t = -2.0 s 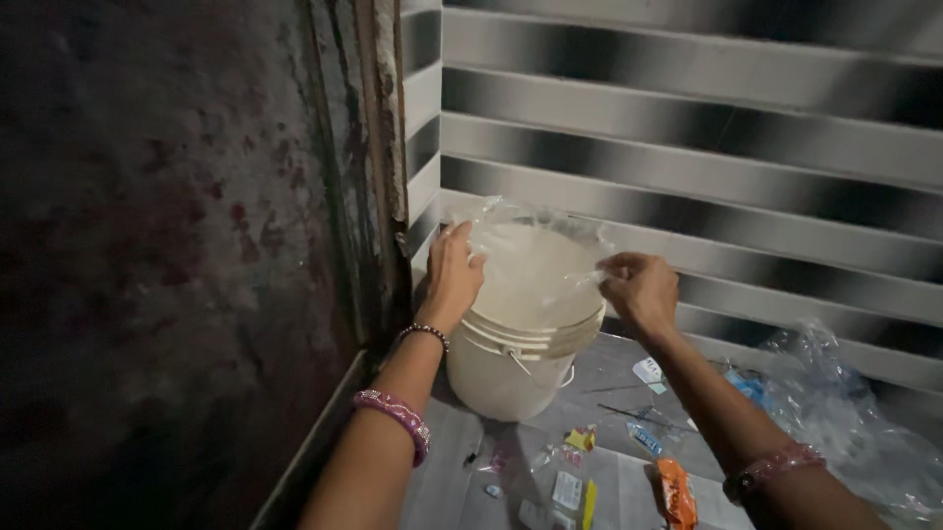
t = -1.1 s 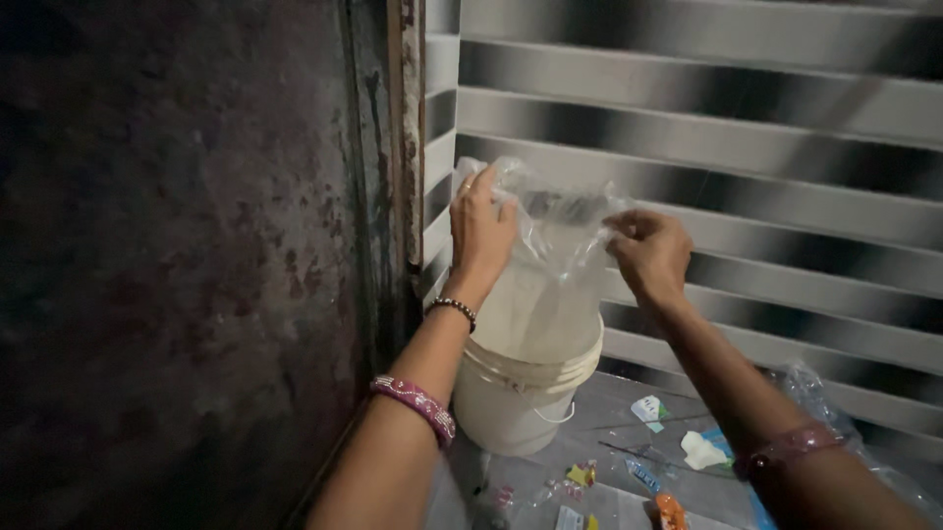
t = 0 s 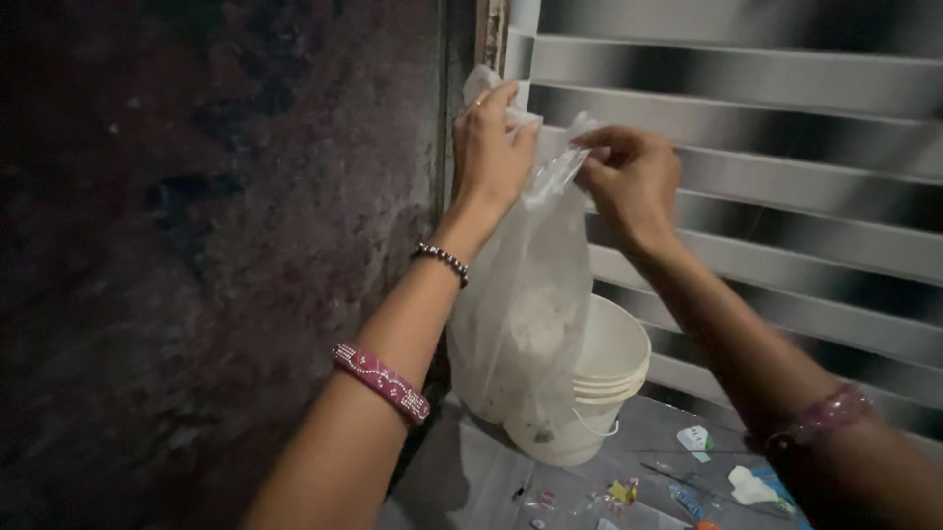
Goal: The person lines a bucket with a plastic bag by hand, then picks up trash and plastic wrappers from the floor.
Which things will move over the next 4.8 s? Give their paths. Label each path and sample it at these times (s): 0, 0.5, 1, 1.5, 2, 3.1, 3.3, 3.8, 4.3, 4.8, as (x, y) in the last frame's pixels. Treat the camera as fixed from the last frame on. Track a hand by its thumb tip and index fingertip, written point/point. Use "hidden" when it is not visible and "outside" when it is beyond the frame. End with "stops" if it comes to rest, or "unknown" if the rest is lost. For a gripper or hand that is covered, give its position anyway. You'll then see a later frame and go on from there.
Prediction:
clear plastic bag with some trash inside: (523, 287) (507, 338) (506, 362) (499, 399) (470, 419) (473, 420) (474, 424) (470, 433) (472, 440) (481, 419)
left hand: (532, 118)/(515, 81) (517, 199)/(506, 167) (511, 236)/(499, 206) (501, 276)/(499, 253) (465, 314)/(472, 303) (460, 391)/(457, 364) (467, 397)/(456, 375) (458, 390)/(458, 373) (452, 360)/(452, 350) (541, 328)/(542, 318)
right hand: (581, 159)/(577, 143) (553, 230)/(545, 212) (542, 272)/(531, 251) (528, 318)/(515, 307) (476, 370)/(463, 358) (464, 416)/(454, 395) (466, 422)/(460, 411) (470, 423)/(455, 398) (488, 395)/(475, 367) (561, 356)/(552, 325)

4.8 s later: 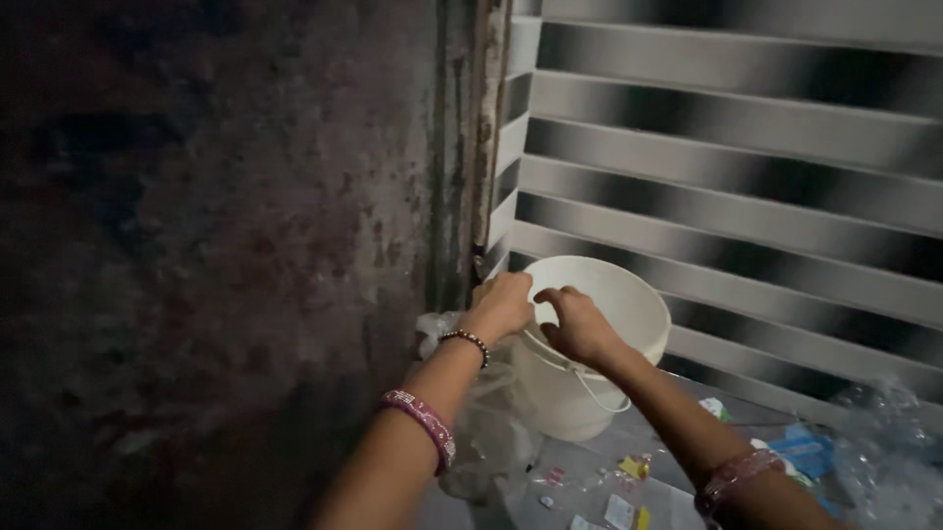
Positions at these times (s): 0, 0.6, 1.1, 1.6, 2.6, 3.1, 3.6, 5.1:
empty clear plastic bag with handles: (887, 456) (887, 456) (887, 456) (887, 456) (935, 503) outside outside outside
left hand: (526, 302)/(528, 292) (683, 335)/(687, 312) (817, 381)/(820, 350) (880, 453)/(885, 440) (889, 523)/(882, 504) (889, 469)/(879, 431) (809, 385)/(721, 360) (856, 321)/(805, 277)
right hand: (549, 330)/(539, 299) (704, 330)/(694, 312) (829, 362)/(823, 346) outside/(935, 446) outside outside outside outside

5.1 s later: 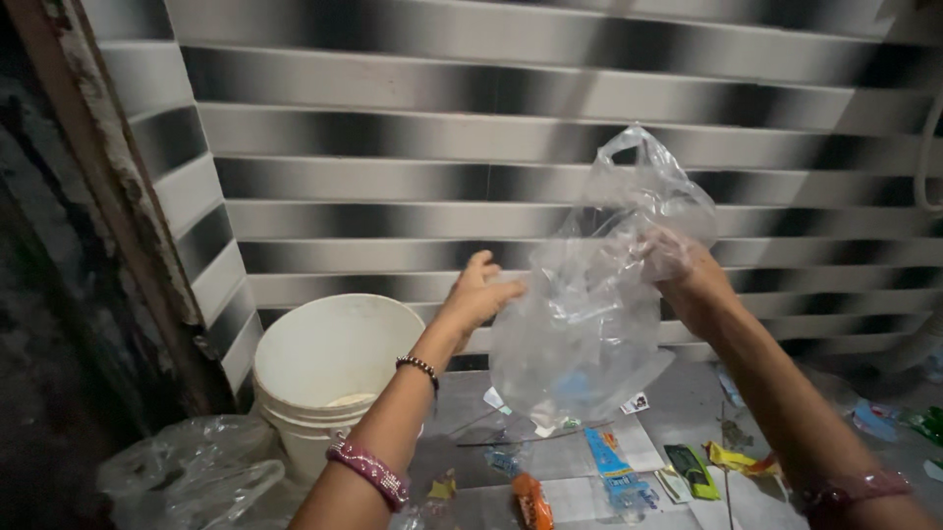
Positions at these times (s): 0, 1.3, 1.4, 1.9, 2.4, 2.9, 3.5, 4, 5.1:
empty clear plastic bag with handles: (592, 294) (392, 285) (368, 289) (330, 334) (319, 335) (332, 337) (362, 293) (355, 324) (354, 345)
left hand: (521, 288)/(487, 255) (288, 211)/(273, 188) (248, 226)/(232, 195) (241, 356)/(246, 338) (263, 351)/(262, 327) (317, 339)/(309, 337) (294, 243)/(304, 254) (281, 284)/(263, 301) (271, 380)/(259, 316)
right hand: (643, 251)/(634, 249) (499, 299)/(496, 279) (487, 291)/(481, 272) (452, 354)/(439, 348) (377, 358)/(375, 324) (434, 378)/(432, 366) (443, 243)/(487, 187) (438, 292)/(429, 209) (430, 370)/(426, 286)

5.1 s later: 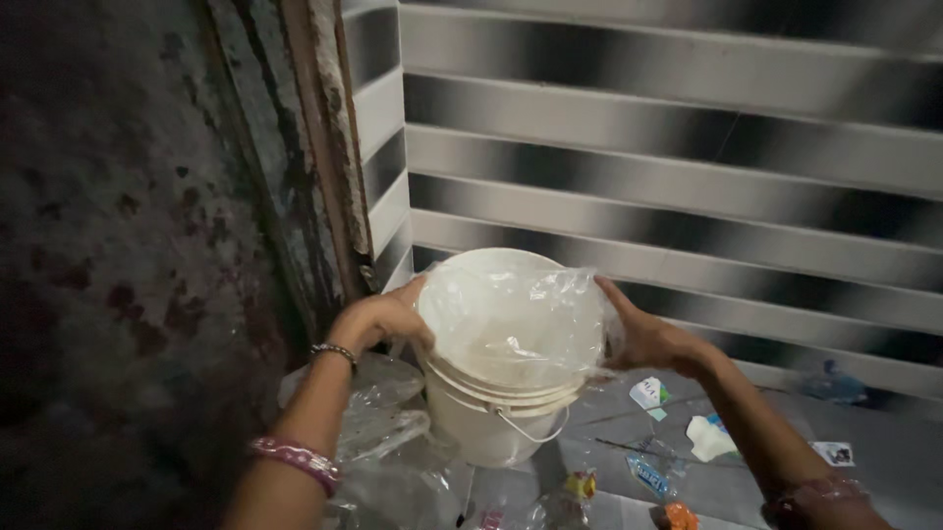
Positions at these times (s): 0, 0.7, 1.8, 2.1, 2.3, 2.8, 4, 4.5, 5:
empty clear plastic bag with handles: (513, 327) (516, 345) (513, 325) (513, 325) (515, 321) (530, 332) (535, 351) (536, 366) (543, 375)
white plastic bucket: (505, 362) (505, 362) (505, 362) (505, 362) (505, 362) (522, 357) (529, 368) (532, 380) (540, 388)
left hand: (429, 347)/(421, 275) (434, 405)/(432, 291) (425, 302)/(438, 269) (426, 285)/(440, 260) (441, 283)/(442, 264) (444, 279)/(446, 282) (484, 259)/(479, 266) (477, 273)/(472, 280) (465, 291)/(460, 301)
right hand: (600, 376)/(605, 276) (603, 383)/(601, 304) (611, 304)/(593, 291) (604, 301)/(587, 289) (611, 305)/(590, 288) (620, 284)/(611, 296) (600, 286)/(606, 293) (608, 298)/(597, 303) (604, 303)/(605, 310)

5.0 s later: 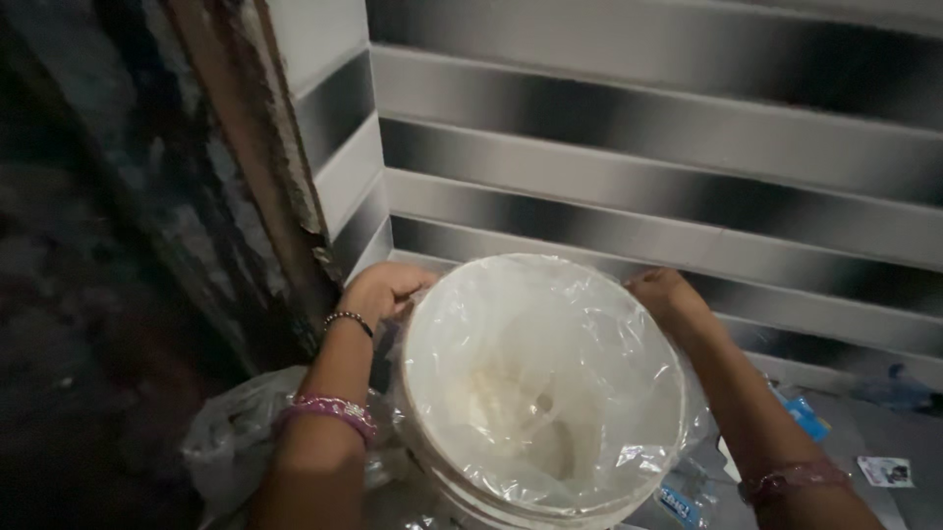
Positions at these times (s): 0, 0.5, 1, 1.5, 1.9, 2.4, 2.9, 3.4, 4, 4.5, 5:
empty clear plastic bag with handles: (539, 386) (537, 374) (541, 383) (533, 383) (521, 385) (517, 387) (530, 388) (519, 428) (531, 427) (524, 416) (519, 397)
white plastic bucket: (536, 406) (530, 397) (536, 408) (529, 406) (517, 410) (513, 412) (507, 419) stops
left hand: (444, 279)/(437, 291) (426, 290)/(428, 286) (425, 273)/(427, 271) (432, 300)/(440, 298) (418, 293)/(432, 287) (413, 305)/(424, 295) (447, 329)/(440, 311) outside outside (371, 407)/(334, 404) (379, 483)/(359, 437)
right hand: (618, 297)/(619, 303) (619, 309)/(616, 320) (646, 324)/(637, 335) (636, 347)/(633, 348) (624, 345)/(624, 345) (627, 355)/(623, 356) (687, 388)/(689, 401) (642, 486)/(643, 515) (647, 507)/(648, 518) (683, 417)/(676, 411) (664, 445)/(668, 452)

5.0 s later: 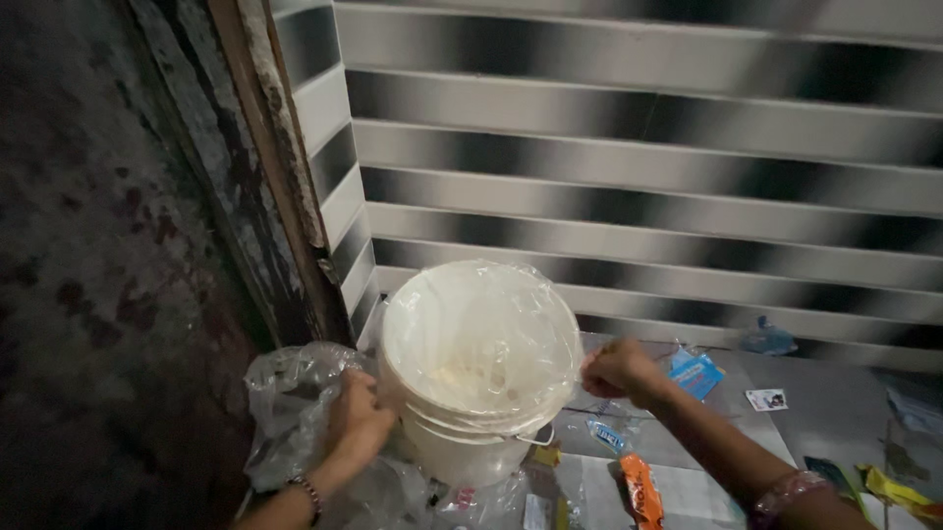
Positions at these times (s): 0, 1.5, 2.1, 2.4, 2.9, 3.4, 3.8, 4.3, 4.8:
empty clear plastic bag with handles: (480, 346) (480, 341) (480, 339) (477, 342) (478, 342) (471, 322) stops
left hand: (383, 412)/(367, 383) (413, 281)/(419, 268) (406, 270)/(390, 275) (457, 348)/(463, 338) (461, 371)/(460, 362) (446, 392)/(444, 362) (421, 405)/(426, 394) (418, 397)/(427, 384) (412, 396)/(418, 383)
right hand: (586, 372)/(588, 376) (534, 270)/(530, 256) (516, 271)/(533, 239) (495, 343)/(478, 334) (493, 358)/(499, 355) (482, 415)/(498, 392) (515, 424)/(490, 393) (508, 424)/(489, 394) (506, 422)/(492, 400)

